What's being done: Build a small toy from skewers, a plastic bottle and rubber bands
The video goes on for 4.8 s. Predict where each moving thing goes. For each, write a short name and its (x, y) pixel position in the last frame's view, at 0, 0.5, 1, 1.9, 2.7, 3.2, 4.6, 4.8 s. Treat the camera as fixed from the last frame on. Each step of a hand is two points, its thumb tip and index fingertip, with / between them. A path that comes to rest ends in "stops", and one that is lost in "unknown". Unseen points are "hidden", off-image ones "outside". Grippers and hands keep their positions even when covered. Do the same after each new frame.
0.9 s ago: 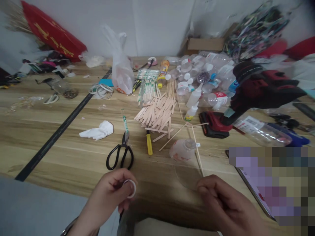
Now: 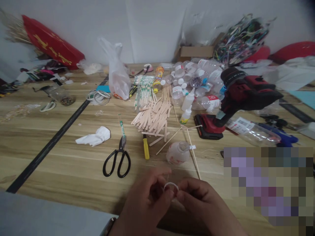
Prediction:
white plastic ring: (171, 189) (172, 188) (160, 189) (167, 188) (154, 192) (164, 188) (163, 209) (162, 207)
thin rubber band strand: (169, 176) (169, 174) (170, 176) (169, 174) (167, 178) (175, 174) (181, 188) (174, 189)
left hand: (170, 189)/(174, 179) (169, 187)/(179, 197) (165, 192)/(164, 193) (162, 195)/(168, 198) (140, 180)/(140, 195) (163, 200)/(165, 207) (163, 190)/(168, 205) (163, 185)/(166, 202)
right hand: (171, 188)/(174, 199) (171, 196)/(167, 201) (175, 188)/(170, 194) (174, 192)/(168, 187) (175, 196)/(169, 190) (171, 199)/(162, 195) (192, 178)/(189, 182) (190, 181)/(184, 179)

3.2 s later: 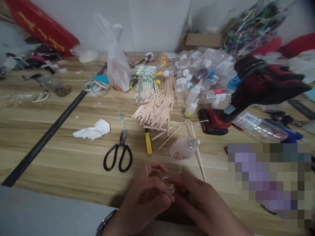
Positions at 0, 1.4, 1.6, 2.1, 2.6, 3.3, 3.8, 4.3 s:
white plastic ring: (169, 185) (167, 204) (166, 203) (176, 203) hidden hidden hidden hidden
thin rubber band strand: (180, 170) (186, 184) (179, 185) (174, 177) (172, 170) (174, 170) (176, 170) (177, 172)
left hand: (170, 200)/(171, 205) (167, 186)/(172, 200) (167, 181)/(169, 197) (176, 182)/(178, 197) (178, 193)/(181, 205) (183, 204)/(192, 201) (168, 189)/(173, 190) (174, 195)/(175, 196)
right hand: (176, 195)/(167, 191) (198, 175)/(195, 179) (196, 178)/(190, 176) (178, 199)/(170, 189) (189, 182)/(182, 181) (170, 202)/(167, 206) (175, 189)/(174, 197) (175, 188)/(175, 197)

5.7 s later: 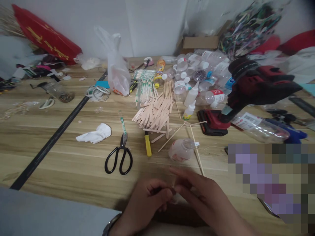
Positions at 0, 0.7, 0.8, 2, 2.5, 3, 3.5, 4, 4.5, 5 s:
white plastic ring: (174, 199) (170, 189) (172, 193) (167, 216) (168, 217) (167, 212) (166, 207) (166, 203) (162, 182) (164, 187)
thin rubber band strand: (174, 181) (168, 171) (169, 173) (172, 174) (171, 172) (170, 172) (174, 177) (174, 174) (171, 174) (169, 170)
left hand: (175, 191)/(174, 199) (172, 196)/(172, 194) (172, 197)/(172, 193) (176, 208)/(174, 210) (175, 204)/(172, 206) (161, 186)/(166, 189) (164, 190)/(170, 196) (165, 192)/(171, 185) (155, 174)/(159, 190) (152, 170)/(156, 187)
right hand: (175, 184)/(166, 173) (179, 204)/(178, 207) (177, 198)/(175, 201) (169, 203)/(169, 207) (167, 203)/(172, 204) (170, 198)/(166, 202) (168, 193)/(169, 198) (177, 187)/(185, 206) (190, 193)/(188, 201) (175, 190)/(171, 194)

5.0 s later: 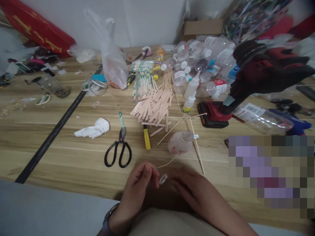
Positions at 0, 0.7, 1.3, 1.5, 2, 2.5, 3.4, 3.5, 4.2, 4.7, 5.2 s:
white plastic ring: (163, 179) (176, 175) (179, 196) (179, 193) (182, 192) (181, 195) (180, 202) (180, 202) (179, 200) (178, 211) (179, 202)
thin rubber band strand: (168, 163) (172, 166) (174, 166) (175, 166) (176, 166) (173, 160) hidden hidden (174, 208) (178, 192) (177, 192)
left hand: (150, 163)/(155, 179) (162, 167)/(163, 182) (179, 191)/(167, 196) (184, 187)/(168, 197) (184, 180)/(169, 195) (177, 162)/(184, 181) (182, 197)/(178, 190) (184, 199)/(179, 195) (173, 184)/(170, 188) (174, 184)/(172, 190) (181, 186)/(171, 194)
right hand: (174, 182)/(170, 185) (181, 176)/(188, 193) (185, 174)/(194, 193) (179, 182)/(195, 198) (185, 182)/(195, 198) (172, 190)/(174, 195) (173, 175)/(180, 198) (176, 175)/(182, 200) (186, 186)/(176, 183) (183, 190)/(179, 194) (187, 198)/(179, 204)

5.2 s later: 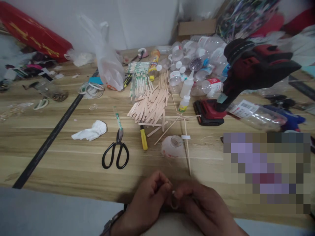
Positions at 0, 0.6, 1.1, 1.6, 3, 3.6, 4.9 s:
white plastic ring: (175, 201) (177, 200) hidden hidden (173, 179) (177, 205) (176, 192)
thin rubber band strand: (173, 191) (169, 162) (171, 165) (174, 166) (168, 185) (180, 171) (182, 178)
left hand: (177, 185)/(168, 194) (177, 188)/(172, 193) (177, 187)/(176, 188) (171, 172)/(166, 182) (160, 186)/(161, 192) (159, 179)/(159, 194) (170, 203)/(165, 209)
right hand: (183, 197)/(175, 203) (174, 184)/(164, 178) (166, 188)/(173, 196) (177, 186)/(168, 184) (174, 180)/(174, 186) (203, 185)/(203, 204) (177, 205)/(188, 222)

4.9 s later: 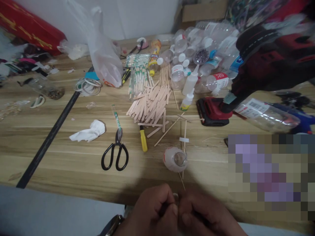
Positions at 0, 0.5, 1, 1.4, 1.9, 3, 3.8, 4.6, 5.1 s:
white plastic ring: (176, 198) (170, 193) (173, 191) (175, 184) (176, 185) (169, 204) (170, 200) (174, 194) (175, 200)
thin rubber band strand: (183, 184) (178, 188) (177, 185) (178, 179) (172, 190) (178, 196) (178, 200) (180, 193) (180, 192)
left hand: (169, 209)/(164, 215) (156, 178)/(152, 194) (156, 176)/(154, 193) (164, 192)/(166, 209) (162, 198)/(164, 208) (171, 203)/(170, 205) (177, 198)/(164, 193) (176, 191)/(168, 191) (183, 205)/(174, 198)
right hand: (177, 212)/(188, 230) (192, 198)/(195, 207) (181, 199)/(184, 197) (178, 190)/(178, 201) (178, 187)/(178, 197) (181, 196)/(174, 197) (180, 205)/(178, 214) (180, 187)/(181, 199) (175, 195)/(182, 203)

